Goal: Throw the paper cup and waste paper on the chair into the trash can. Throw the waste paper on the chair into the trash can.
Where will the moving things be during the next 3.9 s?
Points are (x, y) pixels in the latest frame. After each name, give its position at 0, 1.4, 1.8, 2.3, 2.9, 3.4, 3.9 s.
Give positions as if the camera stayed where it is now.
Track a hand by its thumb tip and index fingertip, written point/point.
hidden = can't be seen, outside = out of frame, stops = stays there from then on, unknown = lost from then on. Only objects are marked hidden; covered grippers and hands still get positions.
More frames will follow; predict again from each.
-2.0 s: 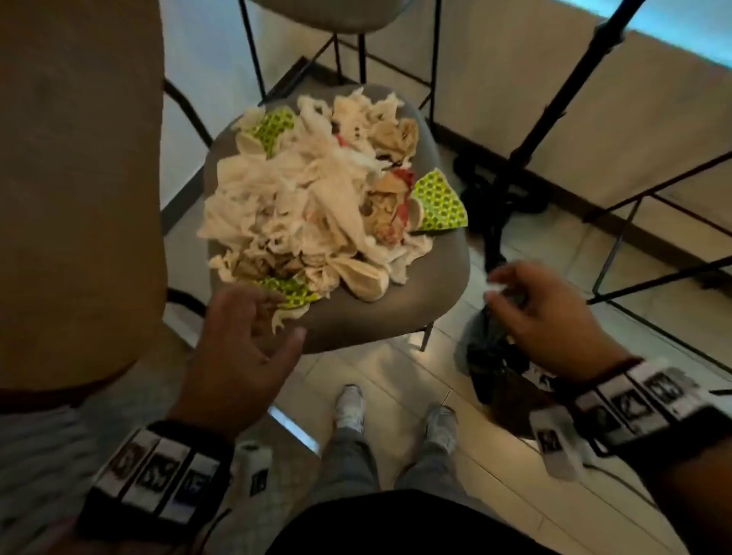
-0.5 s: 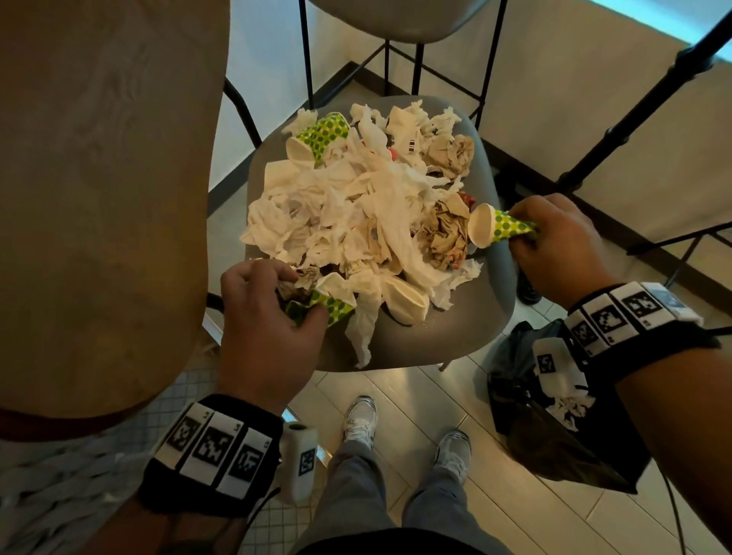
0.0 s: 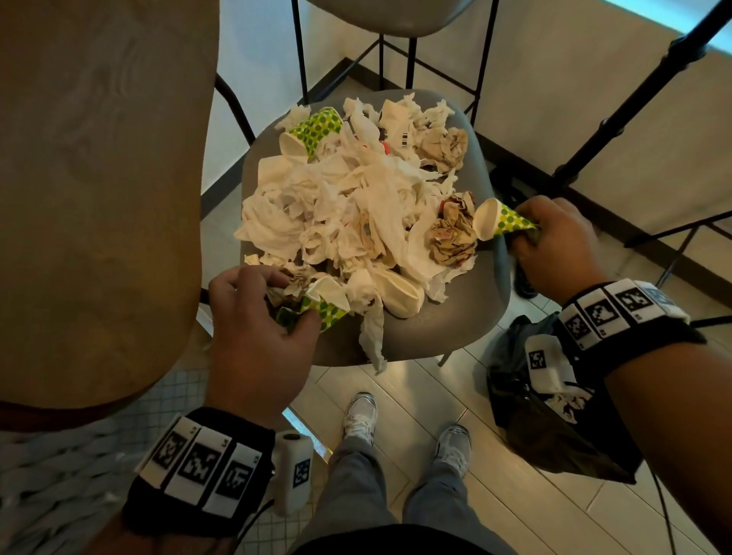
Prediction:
crushed green patterned paper cup with brown paper: (313, 302) (682, 377) (569, 381) (547, 376) (541, 375) stops
flattened green patterned paper cup: (502, 219) (700, 461) (623, 438) (586, 404) (576, 378) stops
left hand: (315, 316)/(283, 285) (731, 397)/outside (613, 399)/(598, 375) (587, 386)/(558, 354) (600, 410)/(588, 393) (504, 440)/(504, 413) (298, 349)/(289, 328)
right hand: (511, 231)/(515, 215) (720, 472)/(727, 476) (649, 445)/(649, 450) (598, 404)/(601, 414) (594, 426)/(598, 428) (571, 403)/(560, 391) (380, 381)/(365, 348)

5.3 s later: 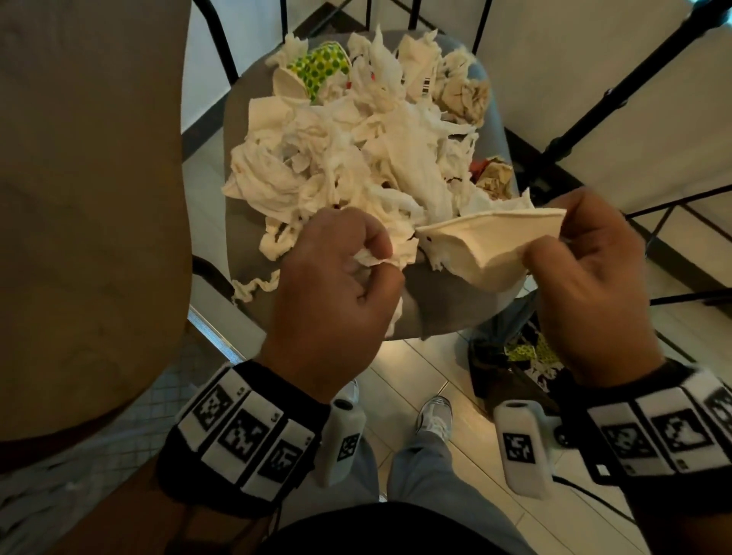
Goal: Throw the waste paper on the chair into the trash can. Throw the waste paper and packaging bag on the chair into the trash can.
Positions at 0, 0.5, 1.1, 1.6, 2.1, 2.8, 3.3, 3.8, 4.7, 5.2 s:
flattened white paper cup: (494, 244) (558, 272) outside (638, 428) (566, 396) (548, 379) (548, 379) (548, 379) hidden hidden
twisted white tissue strip: (387, 261) (435, 279) (721, 420) (602, 390) (559, 369) hidden hidden hidden hidden hidden
small white tissue scrap: hidden hidden (539, 295) (518, 310) (494, 308) (469, 307) (469, 307) (492, 322) (543, 356) hidden
left hand: (376, 261)/(379, 255) (420, 277)/(420, 280) outside (614, 377)/(616, 373) (567, 357)/(563, 351) unknown
right hand: (528, 240)/(520, 229) (603, 269)/(587, 255) outside (695, 431)/(689, 444) (599, 395)/(595, 400) unknown

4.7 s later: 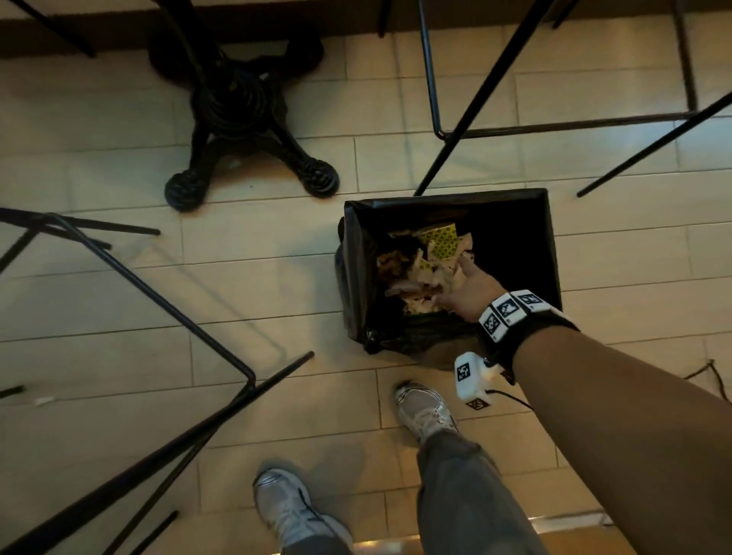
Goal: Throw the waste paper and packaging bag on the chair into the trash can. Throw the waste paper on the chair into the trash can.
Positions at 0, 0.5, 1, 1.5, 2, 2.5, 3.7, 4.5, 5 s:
crumpled brown and red packaging bag: hidden hidden hidden hidden hidden hidden (522, 290) (465, 254) (465, 254)

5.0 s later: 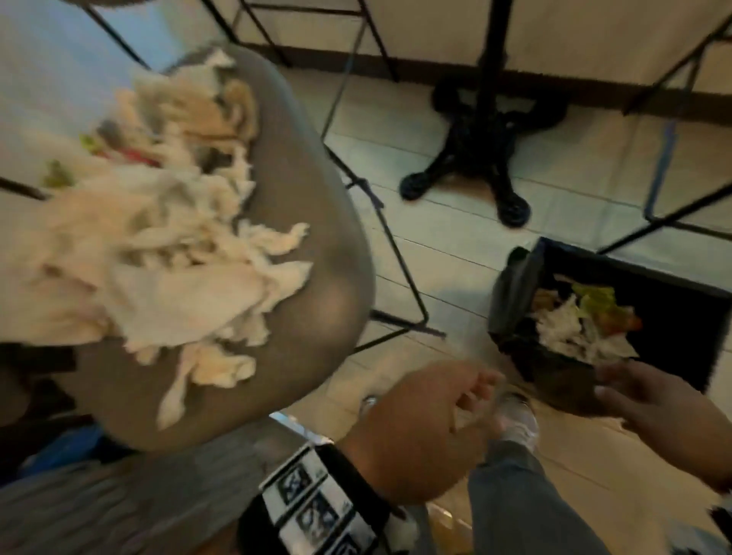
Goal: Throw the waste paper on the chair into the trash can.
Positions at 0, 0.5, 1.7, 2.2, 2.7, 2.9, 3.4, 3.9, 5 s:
crumpled white tissue: (51, 292) (51, 292) (51, 313) outside (324, 322) (609, 346) (614, 328) (618, 317) hidden
long smooth white napkin: (183, 300) (183, 300) (157, 251) (158, 259) (507, 335) (692, 394) (708, 398) (648, 356) hidden
left hand: (508, 414)/(510, 375) (72, 491)/(60, 449) (42, 316)/(32, 304) outside (313, 342)/(253, 393) (566, 350)/(558, 387) (607, 339)/(601, 339) (635, 350)/(591, 297) (52, 416)/(28, 373)
right hand: (599, 393)/(598, 388) (285, 378)/(298, 332) (165, 254)/(159, 260) (68, 206)/(175, 244) (503, 292)/(525, 336) (706, 358)/(727, 400) (709, 378)/(726, 380) (712, 333)/(700, 356) (212, 294)/(216, 271)

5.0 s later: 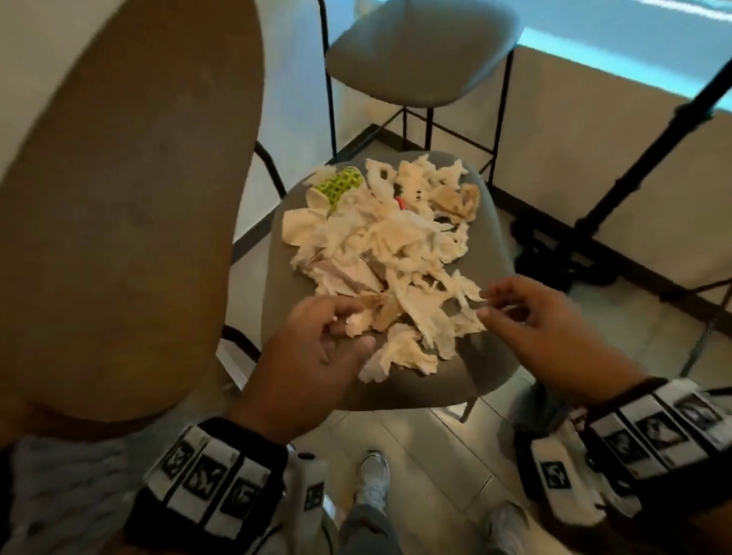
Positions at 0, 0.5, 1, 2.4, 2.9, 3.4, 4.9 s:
crumpled white napkin: (341, 232) (341, 232) (357, 242) (379, 216) (588, 291) outside (651, 434)
ragged white tissue wad: (414, 236) (414, 236) (415, 234) (474, 243) (653, 246) outside (640, 461)
left hand: (373, 341)/(369, 310) (372, 273)/(329, 221) (358, 255)/(355, 240) (373, 223)/(369, 225) unknown
right hand: (479, 309)/(477, 296) (387, 251)/(384, 199) (418, 240)/(419, 227) (478, 203)/(496, 202) (705, 180)/outside outside (664, 500)/(667, 504)

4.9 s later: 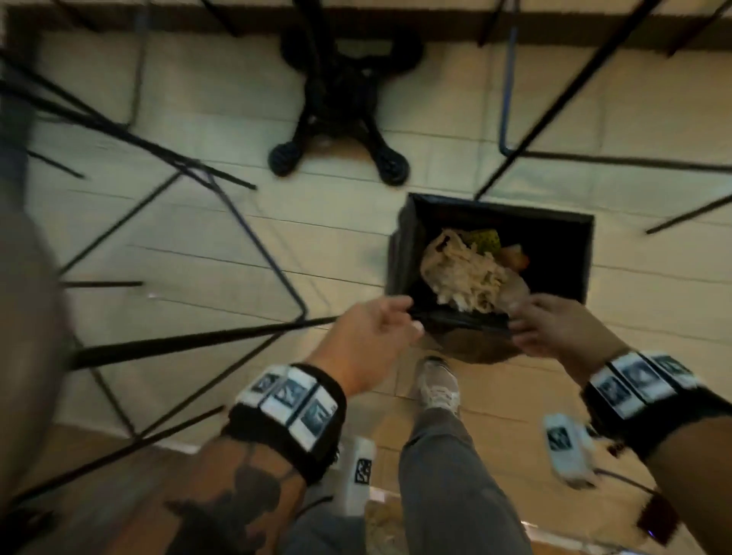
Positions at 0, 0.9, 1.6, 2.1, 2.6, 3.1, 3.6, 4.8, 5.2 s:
folded stiff white paper: hidden hidden outside outside hidden hidden (464, 243) hidden hidden
bunch of torn white tissue: outside outside outside outside outside (404, 209) (559, 266) (444, 283) hidden
right hand: (511, 309)/(513, 315) outside outside outside outside unknown

